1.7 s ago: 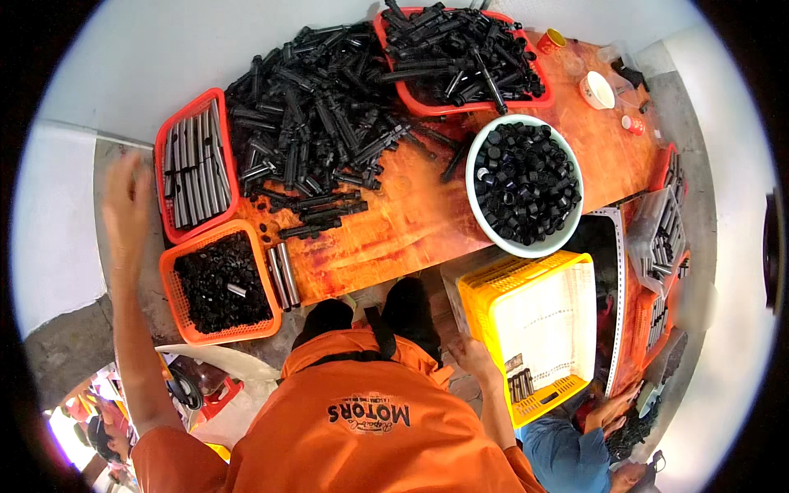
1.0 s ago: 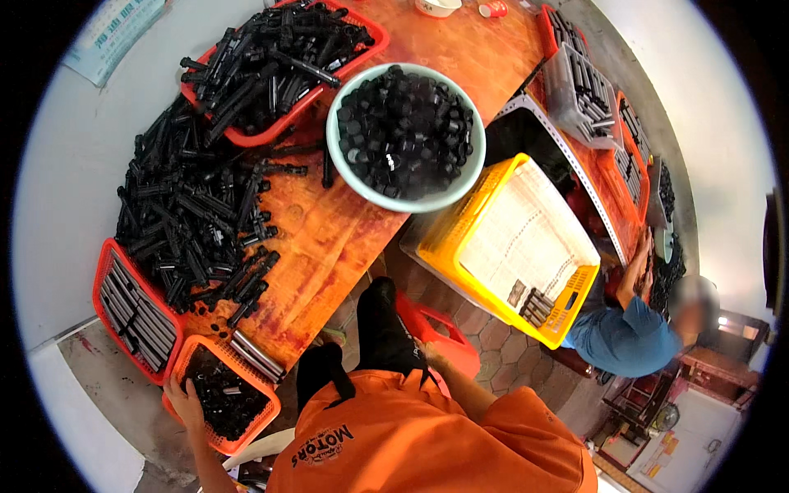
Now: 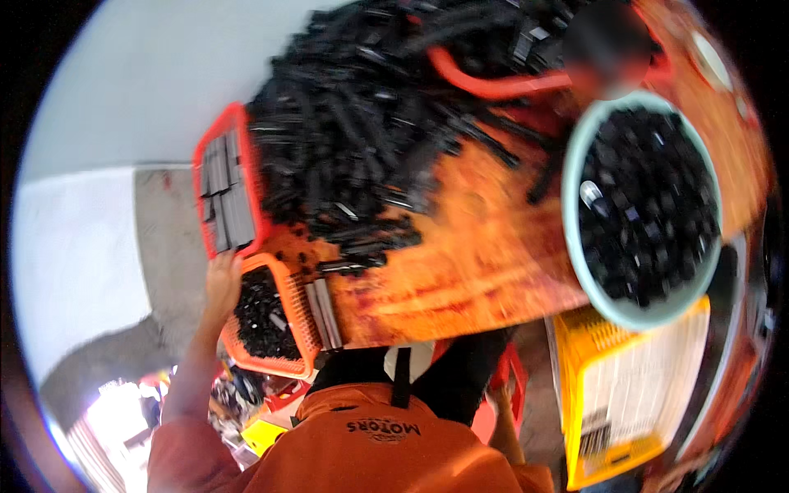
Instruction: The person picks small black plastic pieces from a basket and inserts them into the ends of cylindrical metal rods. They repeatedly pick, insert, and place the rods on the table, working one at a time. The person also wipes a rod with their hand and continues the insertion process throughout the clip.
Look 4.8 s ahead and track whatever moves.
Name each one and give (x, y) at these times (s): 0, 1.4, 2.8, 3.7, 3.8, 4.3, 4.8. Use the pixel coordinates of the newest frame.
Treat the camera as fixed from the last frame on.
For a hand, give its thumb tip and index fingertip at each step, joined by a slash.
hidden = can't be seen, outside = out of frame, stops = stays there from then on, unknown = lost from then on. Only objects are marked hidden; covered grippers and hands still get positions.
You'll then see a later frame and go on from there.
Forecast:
black plastic inner body: (544, 177) (544, 177) (544, 177) (467, 147) (456, 158) (472, 211) (472, 211)
red plastic stool: (499, 392) (438, 403) (425, 334) stops
left hand: (237, 263)/(232, 254) (240, 273)/(233, 264) (313, 349)/(295, 333) (316, 348)/(302, 337) stops
right hand: (489, 384)/(502, 384) (523, 370)/(530, 371) (541, 283)/(556, 261) (470, 185)/(494, 147) (463, 196)/(486, 155) (512, 269)/(536, 235) (528, 329)/(527, 320)

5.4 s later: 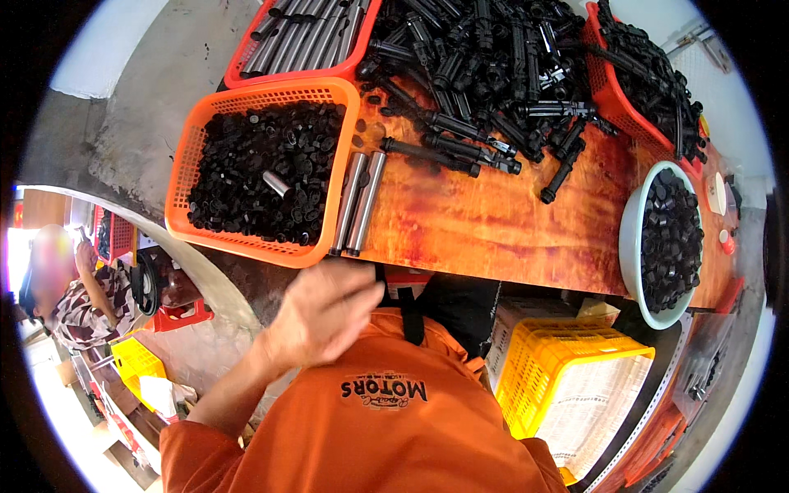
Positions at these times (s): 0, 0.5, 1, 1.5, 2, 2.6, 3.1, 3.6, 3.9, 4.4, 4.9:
black plastic inner body: (429, 157) (429, 157) (429, 157) (429, 157) (429, 157) (429, 157) (429, 157) (429, 157) (447, 145) (479, 160) (493, 200)
left hand: (362, 314)/(378, 291) (322, 316)/(327, 317) (327, 295)/(331, 295) (312, 284)/(316, 280) (306, 284)/(312, 285) (307, 283)/(309, 285) (326, 306)/(329, 297) (330, 299)/(336, 279) (407, 275)/(411, 257) (428, 274)/(428, 240) (445, 223)/(428, 182)
right hand: (471, 360)/(469, 357) (477, 347)/(476, 344) (477, 331)/(477, 327) (522, 300)/(521, 295) (626, 277)/(642, 281) (623, 267)/(633, 270) (508, 258)/(514, 245) (459, 169)/(466, 149) (465, 160)/(470, 145) (499, 179)/(505, 167) (513, 218)/(519, 209)

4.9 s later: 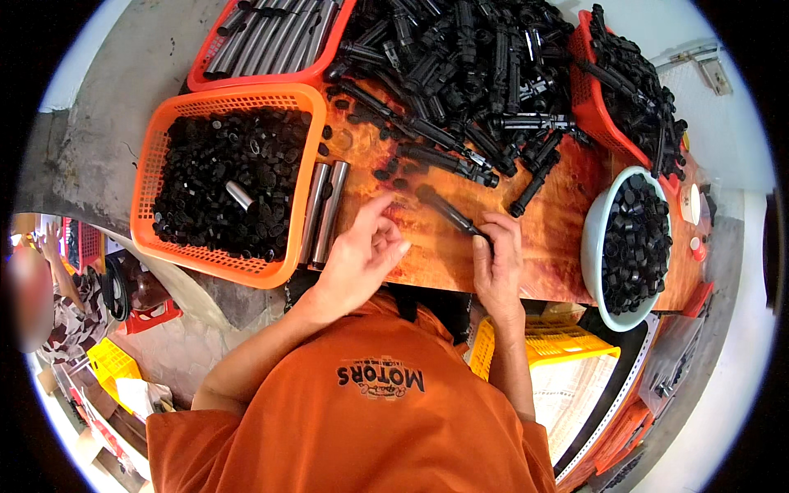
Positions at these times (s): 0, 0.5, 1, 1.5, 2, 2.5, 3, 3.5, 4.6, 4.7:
black plastic inner body: (456, 218) (427, 210) (453, 236) (418, 237) (431, 230) (422, 234) (424, 240) (475, 219) (471, 206) (471, 205)
left hand: (406, 246)/(390, 201) (388, 227)/(391, 209) (416, 276)/(415, 253) (394, 224)/(398, 215) (392, 214)/(401, 204) (380, 221)/(394, 206) (388, 224)/(400, 212) (364, 271)/(371, 235) (279, 61)/(275, 51) (290, 53)/(285, 42)
right hand: (476, 237)/(483, 228) (485, 246)/(498, 224) (439, 229)/(436, 217) (419, 257)/(427, 224) (439, 249)/(452, 231) (438, 252)/(440, 235) (433, 256)/(442, 236) (469, 222)/(468, 220) (473, 211)/(466, 212) (473, 210)/(466, 211)

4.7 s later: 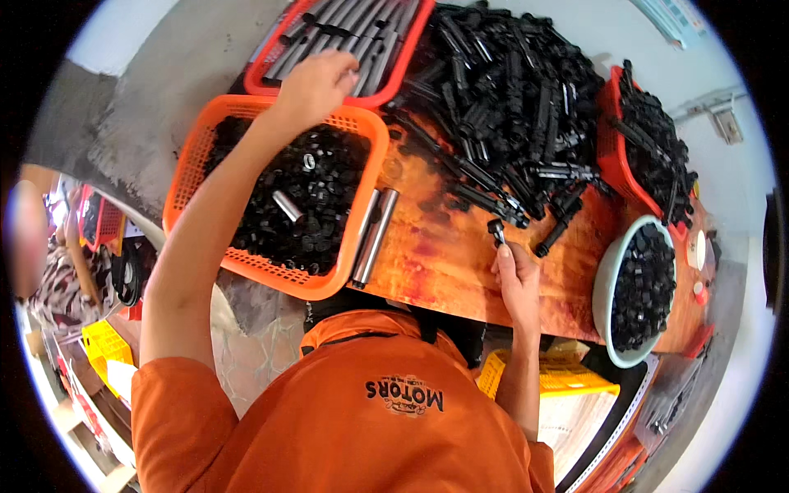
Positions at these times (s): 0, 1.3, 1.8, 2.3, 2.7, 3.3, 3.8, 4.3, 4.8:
black plastic inner body: (501, 243) (494, 254) (482, 272) (488, 269) (480, 264) (477, 269) (476, 268) (473, 267) (470, 259)
silver metal tube: (343, 62) (445, 140) (464, 212) (461, 208) (455, 212) (453, 215) stops
left hand: (350, 76)/(345, 64) (472, 148)/(450, 137) (500, 220)/(492, 215) (480, 180)/(483, 179) (487, 202)/(487, 192) (484, 209)/(481, 203) (479, 200)/(478, 199) (478, 205)/(475, 199) (475, 205)/(475, 201)
right hand: (503, 248)/(495, 248) (500, 244)/(483, 254) (490, 255)/(462, 244) (497, 253)/(469, 250) (489, 247)/(463, 252) (488, 252)/(454, 251) (487, 254)/(452, 252) (481, 257)/(453, 260) (478, 260)/(457, 268)

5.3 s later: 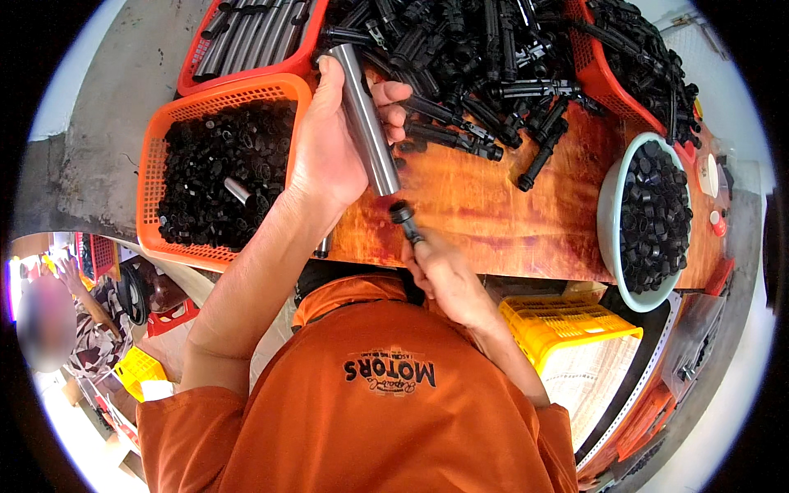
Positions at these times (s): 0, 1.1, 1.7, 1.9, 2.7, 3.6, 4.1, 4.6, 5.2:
black plastic inner body: (414, 238) (397, 248) (391, 254) (389, 256) (397, 256) (398, 253) (434, 243) (444, 251) (432, 250)
silver metal tube: (364, 121) (358, 152) (347, 153) (347, 154) (346, 146) (356, 146) (375, 144) (394, 160) (384, 166)
left hand: (318, 60)/(370, 87) (283, 90)/(366, 136) (277, 93)/(356, 136) (274, 94)/(356, 134) (257, 84)/(354, 124) (270, 89)/(364, 128) (300, 93)/(379, 120) (276, 94)/(383, 117) (284, 82)/(361, 131)
right hand: (422, 239)/(410, 254) (400, 231)/(385, 249) (392, 234)/(373, 255) (390, 237)/(371, 258) (396, 238)/(369, 249) (404, 232)/(382, 253) (489, 281)/(496, 177) (403, 252)/(433, 235) (399, 255)/(431, 235)

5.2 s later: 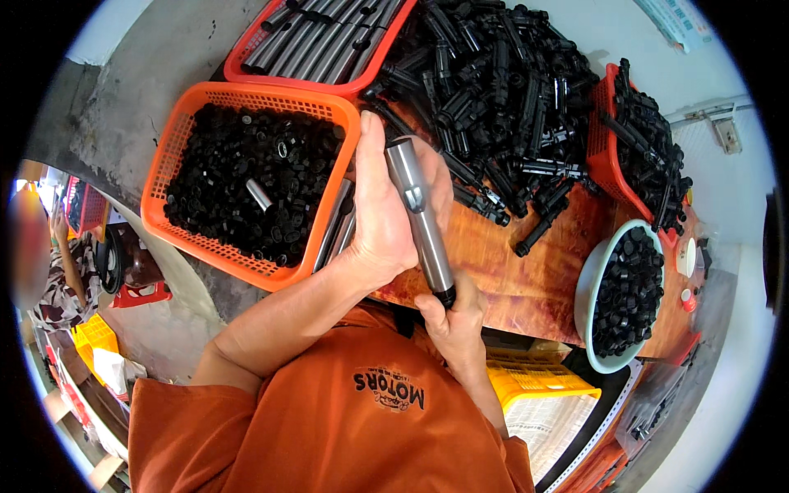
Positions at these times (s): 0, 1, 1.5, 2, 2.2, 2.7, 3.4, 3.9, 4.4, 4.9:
black plastic inner body: (446, 297) (438, 293) (427, 305) (419, 315) (410, 279) (370, 240) (386, 282) (393, 288) (395, 296) (419, 287)
silver metal tube: (420, 216) (422, 219) (424, 229) (423, 236) (388, 198) (342, 169) (373, 207) (386, 214) (388, 223) (395, 220)
small black plastic button: hidden hidden hidden hidden hidden (418, 211) (432, 232) (443, 234) (443, 235) (450, 237)
left hand: (359, 115)/(415, 183) (365, 126)/(419, 185) (393, 134)/(431, 183) (396, 138)/(436, 193) (337, 103)/(386, 146) (296, 97)/(335, 115) (363, 110)/(377, 143) (390, 133)/(406, 149) (392, 142)/(404, 154) (392, 150)/(396, 158)
right hand: (411, 295)/(438, 282) (425, 295)/(426, 289) (405, 318)/(442, 306) (403, 327)/(440, 298) (430, 299)/(458, 284) (422, 222)/(429, 208) (432, 225)/(430, 216) (455, 229)/(447, 224) (457, 232)/(448, 221) (466, 232)/(455, 225)

